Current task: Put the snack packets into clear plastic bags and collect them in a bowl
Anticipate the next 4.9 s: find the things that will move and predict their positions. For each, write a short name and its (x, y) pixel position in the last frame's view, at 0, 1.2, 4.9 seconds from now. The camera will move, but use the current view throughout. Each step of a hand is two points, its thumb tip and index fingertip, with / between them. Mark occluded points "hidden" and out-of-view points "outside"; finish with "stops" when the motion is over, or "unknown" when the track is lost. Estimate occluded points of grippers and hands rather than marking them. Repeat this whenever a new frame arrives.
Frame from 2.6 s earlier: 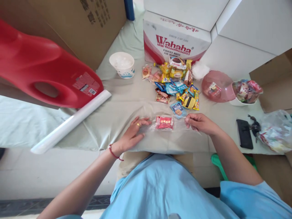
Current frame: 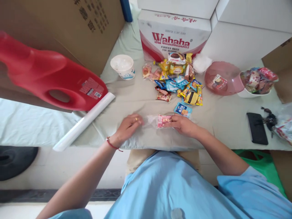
red snack packet: (164, 122) (165, 119) (225, 84)
clear plastic bag: (157, 122) (173, 121) (225, 84)
left hand: (141, 120)/(144, 125) (164, 130)/(169, 121) unknown
right hand: (171, 124)/(161, 126) (194, 118)/(196, 114) unknown

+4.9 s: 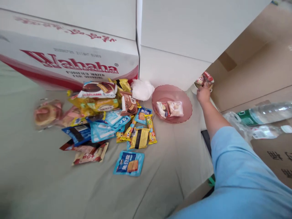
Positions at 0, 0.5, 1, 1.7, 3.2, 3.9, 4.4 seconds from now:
white paper bowl with blue print: hidden hidden outside outside outside (236, 139) hidden
wad of clear plastic bags: hidden hidden outside (103, 209) (144, 104) (147, 111) (147, 111)

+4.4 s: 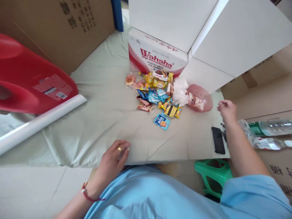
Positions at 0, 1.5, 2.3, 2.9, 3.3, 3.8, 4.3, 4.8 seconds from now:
clear plastic bag: hidden (179, 116) (153, 138) (145, 145) (146, 148) (147, 144) (150, 143) (147, 142)
left hand: (128, 148)/(131, 146) (129, 144)/(132, 143) (151, 144)/(149, 142) (142, 137)/(139, 141) (136, 133)/(133, 138) (150, 143)/(146, 146) (145, 144)/(142, 148) (130, 136)/(126, 137)
right hand: (216, 105)/(215, 106) (181, 120)/(180, 120) (157, 140)/(157, 142) (148, 153)/(148, 149) (156, 145)/(157, 149) (150, 147)/(150, 149) (159, 138)/(160, 143) (165, 138)/(165, 143)

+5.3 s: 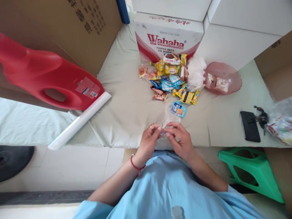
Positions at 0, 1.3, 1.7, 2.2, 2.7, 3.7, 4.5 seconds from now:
clear plastic bag: (168, 122) (171, 110) (178, 119) (169, 119) (166, 124) (160, 119) (159, 121)
left hand: (163, 128)/(163, 131) (156, 117)/(154, 121) (170, 121)/(169, 119) (164, 118)/(164, 120) (151, 119)/(151, 122) (138, 110)/(138, 115) (148, 116)/(150, 106)
right hand: (168, 134)/(165, 130) (176, 120)/(177, 122) (169, 135)/(167, 136) (190, 125)/(186, 127) (184, 117)/(185, 118) (184, 110)/(185, 113) (180, 103)/(180, 105)

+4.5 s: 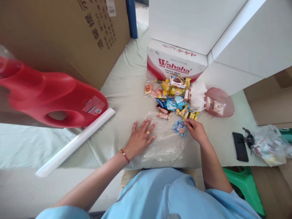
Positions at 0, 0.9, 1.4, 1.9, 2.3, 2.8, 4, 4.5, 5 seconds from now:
clear plastic bag: (164, 140) (161, 142) (151, 138) (153, 145) (154, 144) (158, 144) (157, 134) (156, 133) (149, 136)
brown snack packet: (187, 96) (196, 105) (160, 132) (161, 136) (161, 139) (162, 140) (161, 137) (160, 136) (158, 135)
left hand: (153, 135)/(156, 125) (150, 135)/(148, 123) (141, 133)/(141, 131) (143, 138)/(147, 129) (140, 141)/(149, 133) (136, 159)/(148, 151) (152, 146)/(160, 141) (157, 140)/(160, 137) (130, 128)/(131, 125)
right hand: (184, 124)/(184, 125) (201, 108)/(199, 106) (161, 137)/(159, 128) (164, 141)/(157, 135) (163, 145)/(157, 137) (179, 161)/(174, 156) (163, 123)/(161, 114) (162, 131)/(160, 129) (161, 146)/(150, 142)

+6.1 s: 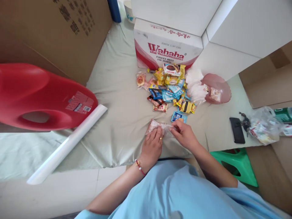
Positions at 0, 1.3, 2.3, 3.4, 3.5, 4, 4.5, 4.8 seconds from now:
clear plastic bag: (161, 128) hidden hidden (216, 85) stops
brown snack packet: (156, 128) hidden hidden (216, 85) stops
clear plastic bag: hidden hidden (198, 90) (177, 131) (174, 130) (168, 129) (166, 132) (170, 130)
left hand: (158, 139)/(163, 131) (137, 140)/(138, 138) (135, 140)/(138, 140) (181, 135)/(177, 136) (178, 133)/(173, 136) (157, 134)/(155, 137) (154, 124)/(147, 120) (156, 125)/(156, 127)

